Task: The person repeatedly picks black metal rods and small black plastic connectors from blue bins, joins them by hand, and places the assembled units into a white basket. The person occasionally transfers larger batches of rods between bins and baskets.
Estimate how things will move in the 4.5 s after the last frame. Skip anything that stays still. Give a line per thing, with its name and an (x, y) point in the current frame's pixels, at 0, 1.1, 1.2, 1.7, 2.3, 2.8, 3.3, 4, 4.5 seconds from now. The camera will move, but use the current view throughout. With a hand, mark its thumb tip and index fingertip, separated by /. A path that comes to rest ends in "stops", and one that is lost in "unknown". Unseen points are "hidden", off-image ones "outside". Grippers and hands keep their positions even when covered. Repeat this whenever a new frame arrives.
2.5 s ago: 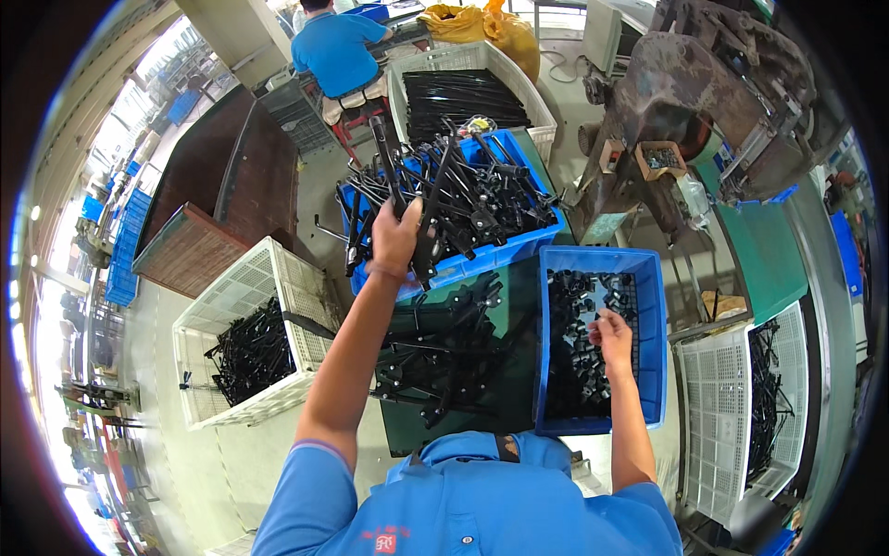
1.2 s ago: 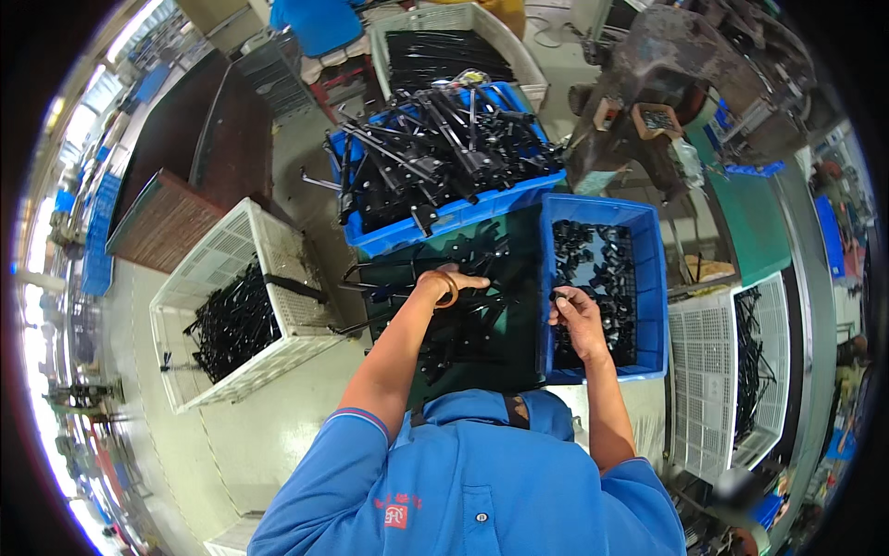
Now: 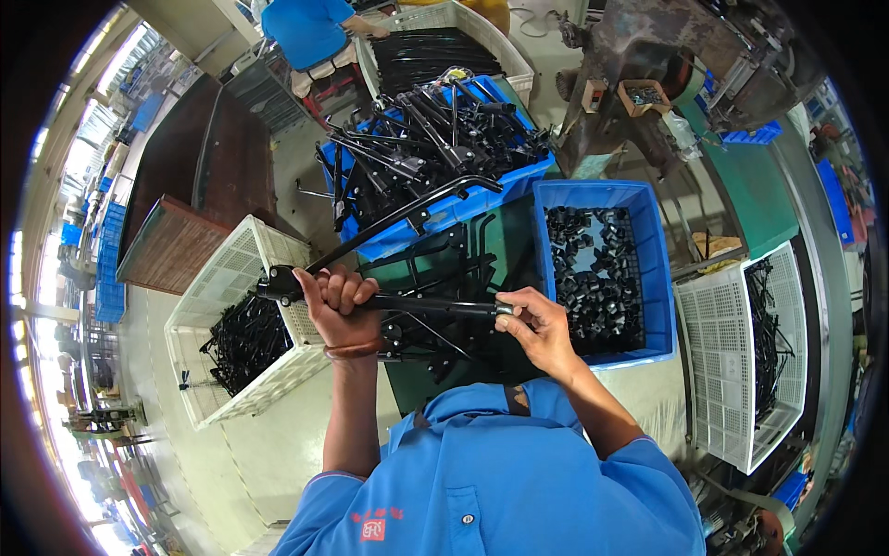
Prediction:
black hinged metal rod assembly: (382, 285) (376, 277) (377, 268) (432, 126) hidden hidden hidden hidden hidden
black hinged metal rod assembly: hidden hidden hidden hidden hidden (428, 281) (421, 289) (415, 326) (434, 352)
small black plastic connector: (504, 309) (488, 305) (488, 297) hidden hidden hidden hidden hidden hidden
small black plastic connector: hidden hidden hidden hidden hidden (590, 282) (560, 302) (519, 266) (528, 297)
left hand: (291, 273)/(321, 298) (282, 259)/(312, 287) (279, 252)/(312, 279) (418, 148)/(430, 138) (432, 227)/(437, 209) (410, 308)/(408, 287) (384, 291)/(386, 278) (379, 346)/(383, 327) (413, 373)/(408, 354)
right hand: (501, 322)/(499, 298) (490, 318)/(482, 291) (492, 310)/(484, 278) (590, 284)/(588, 272) (583, 254)/(582, 249) (578, 282)/(586, 280) (553, 304)/(554, 296) (514, 278)/(515, 254) (533, 299)/(528, 289)

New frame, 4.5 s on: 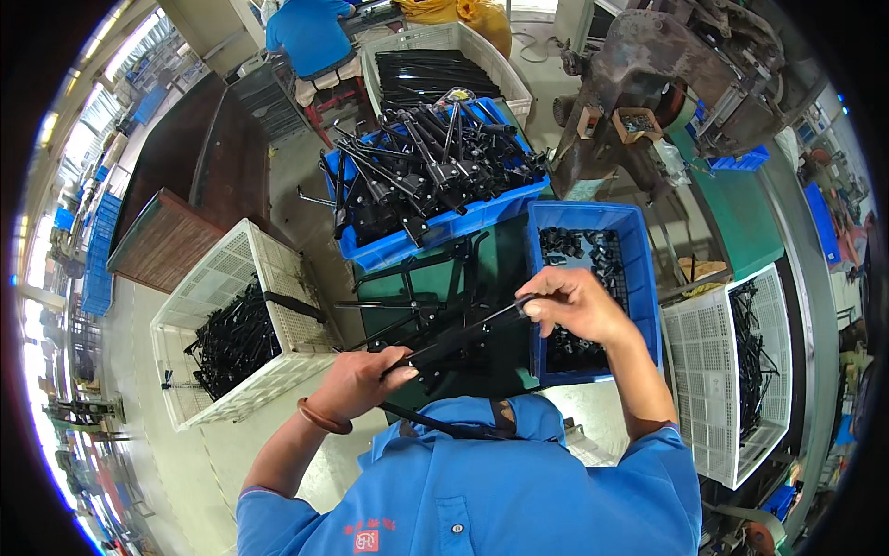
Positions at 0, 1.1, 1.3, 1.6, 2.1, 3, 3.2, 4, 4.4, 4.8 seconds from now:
black hinged metal rod assembly: (433, 356) (326, 139) (354, 152) (372, 167) hidden hidden hidden hidden hidden hidden
black hinged metal rod assembly: hidden hidden hidden hidden (409, 294) (357, 318) (368, 324) (373, 310) (383, 293) (379, 192)
small black plastic connector: hidden hidden hidden hidden hidden (494, 328) (476, 341) (474, 335) (485, 324) (472, 209)
left hand: (412, 375)/(407, 357) (343, 147)/(345, 156) (376, 146)/(375, 160) (383, 166)/(379, 179) (389, 269)/(388, 254) (302, 295)/(302, 286) (307, 306)/(310, 300) (304, 283)/(308, 277) (314, 266)/(319, 257) (350, 177)/(350, 174)
right hand: (531, 306)/(526, 297) (577, 280)/(566, 275) (582, 294)/(575, 290) (578, 289)/(579, 282) (573, 283)/(577, 277) (494, 335)/(489, 319) (475, 351)/(472, 332) (478, 349)/(469, 322) (492, 333)/(480, 311) (536, 282)/(536, 253)

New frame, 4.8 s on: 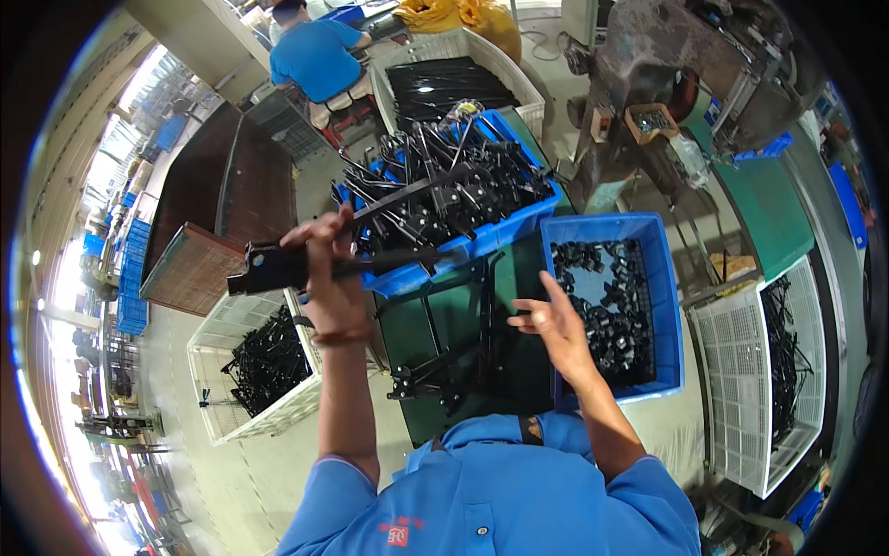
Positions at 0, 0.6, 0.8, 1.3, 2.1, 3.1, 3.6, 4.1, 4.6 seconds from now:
black hinged metal rod assembly: (358, 250) (436, 201) (424, 204) hidden hidden hidden hidden hidden hidden
black hinged metal rod assembly: (489, 320) (489, 320) (489, 320) (489, 320) (387, 335) (348, 356) (357, 342) (388, 300) (412, 151)
small black plastic connector: hidden hidden hidden hidden (541, 347) (460, 381) (466, 367) (499, 336) hidden
left hand: (331, 236)/(330, 234) (407, 208)/(437, 195) (389, 213)/(423, 199) (415, 274)/(423, 266) (351, 327)/(339, 304) (297, 335)/(277, 328) (301, 319)/(279, 314) (318, 272)/(288, 265) (420, 150)/(428, 126)
right hand: (540, 313)/(542, 280) (601, 307)/(604, 297) (573, 285)/(579, 278) (605, 314)/(596, 301) (542, 355)/(542, 338) (467, 376)/(458, 373) (475, 371)/(462, 355) (505, 345)/(494, 322) (576, 294)/(573, 273)

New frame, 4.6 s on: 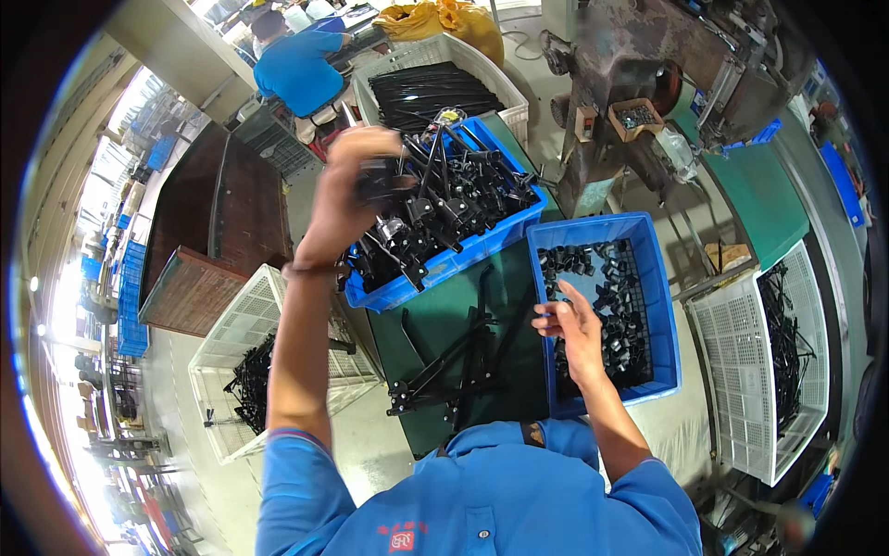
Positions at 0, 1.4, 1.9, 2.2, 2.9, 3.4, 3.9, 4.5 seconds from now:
black hinged metal rod assembly: (438, 361) (445, 359) (442, 373) (398, 411) (429, 436) (444, 452) (449, 452) (406, 393)
small black plastic connector: hidden (556, 341) (530, 360) (525, 361) (511, 366) (507, 402) (509, 396) (473, 307)
left hand: (394, 173)/(398, 149) (454, 406)/(434, 360) (430, 391)/(428, 378) (399, 413)/(414, 399) (420, 440)/(439, 440) (437, 457)/(441, 447) (442, 459)/(445, 447) (408, 408)/(411, 389)
right hand: (564, 304)/(560, 282) (562, 336)/(557, 330) (530, 363)/(526, 349) (523, 369)/(520, 353) (510, 372)/(500, 359) (510, 392)/(501, 397) (515, 382)/(501, 391) (537, 387)/(524, 339)

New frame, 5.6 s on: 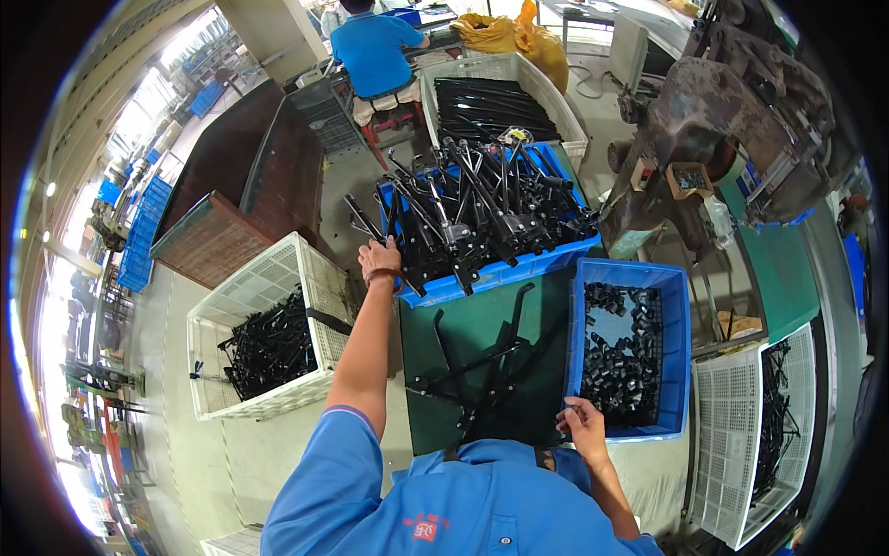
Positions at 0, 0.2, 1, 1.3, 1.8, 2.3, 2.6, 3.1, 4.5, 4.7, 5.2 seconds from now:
black hinged metal rod assembly: (382, 243) (378, 243) (381, 240) (375, 239) (381, 237) (378, 219) (377, 219) (379, 241) (384, 230) stops
black hinged metal rod assembly: (469, 366) (469, 366) (469, 366) (469, 366) (469, 366) (469, 366) (469, 366) (469, 366) (445, 393) (477, 420) (476, 437)
small black plastic connector: hidden hidden hidden hidden hidden hidden hidden hidden (603, 333) (578, 347) (554, 391)
left hand: (390, 237)/(372, 244) (388, 234)/(376, 245) (392, 243)/(388, 246) (381, 230)/(378, 242) (380, 234)/(375, 228) (387, 218)/(383, 225) (380, 234)/(374, 221) (375, 258)/(377, 235) (434, 421)/(441, 423) (444, 444)/(445, 455) (443, 450)/(432, 471)
right hand: (568, 411)/(565, 401) (558, 412)/(555, 402) (565, 413)/(563, 403) (557, 400)/(555, 388) (599, 373)/(599, 362) (588, 390)/(588, 379) (579, 390)/(579, 379) (570, 399)/(569, 387) (609, 338)/(606, 317) (579, 356)/(581, 337) (551, 400)/(542, 381)

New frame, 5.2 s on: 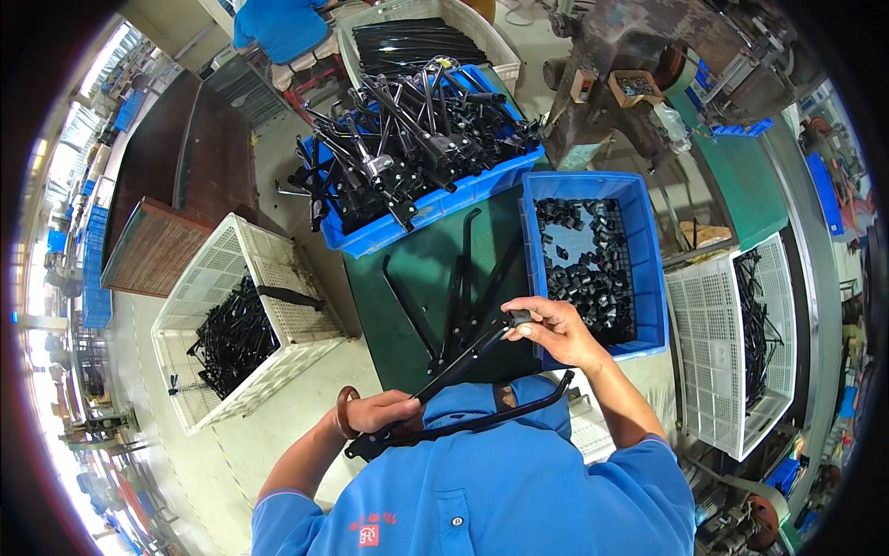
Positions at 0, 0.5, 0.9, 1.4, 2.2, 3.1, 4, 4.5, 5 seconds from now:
black hinged metal rod assembly: (447, 382) (450, 408) (452, 390) (354, 178) (442, 104) (450, 89) stops
black hinged metal rod assembly: (438, 320) (438, 320) (438, 320) (438, 320) (438, 320) (435, 318) (412, 377) (421, 386) (422, 371)
small black plastic connector: (520, 318) (514, 367) (518, 337) hidden hidden hidden hidden hidden hidden
small black plastic connector: hidden hidden hidden hidden hidden hidden (513, 298) (511, 330) (512, 315)
left hand: (413, 405)/(408, 429) (421, 428)/(421, 441) (414, 406)/(410, 433) (364, 186)/(376, 200) (451, 115)/(457, 100) (443, 349)/(408, 329) (402, 428)/(398, 413) (409, 435)/(420, 403) (409, 429)/(422, 397)
right hand: (518, 329)/(504, 309) (521, 352)/(509, 360) (528, 329)/(504, 328) (635, 226)/(615, 213) (580, 270)/(572, 266) (564, 255)/(561, 243) (513, 304)/(508, 293) (507, 318)/(508, 320) (521, 304)/(503, 305)

